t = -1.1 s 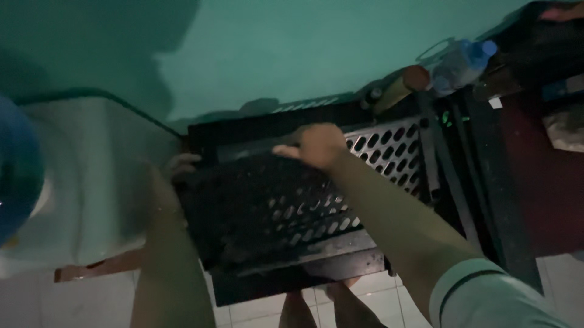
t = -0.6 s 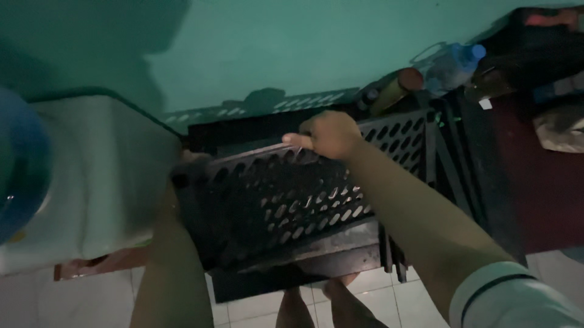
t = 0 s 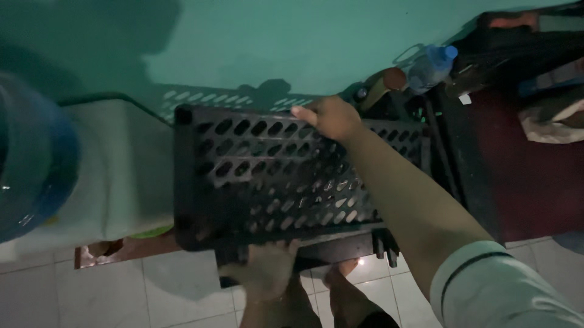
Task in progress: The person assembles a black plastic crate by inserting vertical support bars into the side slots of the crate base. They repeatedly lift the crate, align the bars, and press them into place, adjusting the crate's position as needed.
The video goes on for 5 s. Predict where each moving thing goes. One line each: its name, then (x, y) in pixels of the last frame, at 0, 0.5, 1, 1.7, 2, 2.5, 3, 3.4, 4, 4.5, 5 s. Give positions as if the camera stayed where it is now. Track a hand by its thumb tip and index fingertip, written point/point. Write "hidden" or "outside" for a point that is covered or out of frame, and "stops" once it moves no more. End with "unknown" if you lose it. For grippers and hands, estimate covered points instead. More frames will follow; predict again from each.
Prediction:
black perforated plastic panel: (299, 175) (304, 161) (339, 160) (461, 207) (524, 212) (541, 229) (477, 202) (433, 194) (431, 192) (445, 195) (435, 174)
left hand: (228, 249)/(264, 208) (286, 208)/(268, 182) (314, 200)/(285, 168) (522, 272)/(456, 188) outside/(567, 174) outside/(575, 177) (516, 230)/(491, 180) (451, 220)/(440, 185) (447, 219)/(439, 186) (405, 208)/(397, 178) (337, 201)/(329, 181)
right hand: (292, 108)/(304, 116) (312, 133)/(313, 100) (376, 224)/(346, 184) (526, 285)/(518, 239) outside outside (527, 251)/(529, 215) (461, 220)/(469, 201) (457, 225)/(476, 189) (420, 208)/(429, 180) (352, 198)/(350, 173)

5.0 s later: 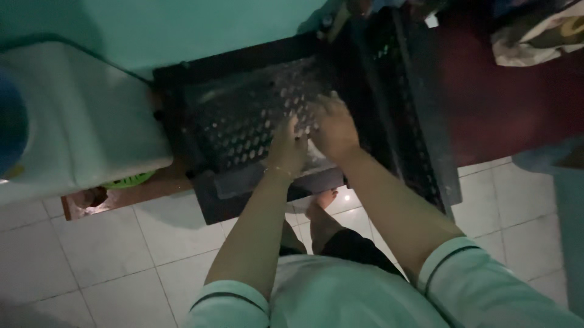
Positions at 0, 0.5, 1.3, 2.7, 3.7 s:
black perforated panel with support bars: (260, 126) (259, 118) (260, 125) (241, 133) (250, 124)
left hand: (302, 134)/(294, 115) (244, 173)/(223, 155) (283, 144)/(272, 129) (312, 129)/(321, 109) (338, 135)/(338, 126)
right hand: (315, 129)/(311, 104) (344, 104)/(346, 82) (331, 77)/(345, 46) (346, 31)/(352, 7) (346, 102)/(352, 80)

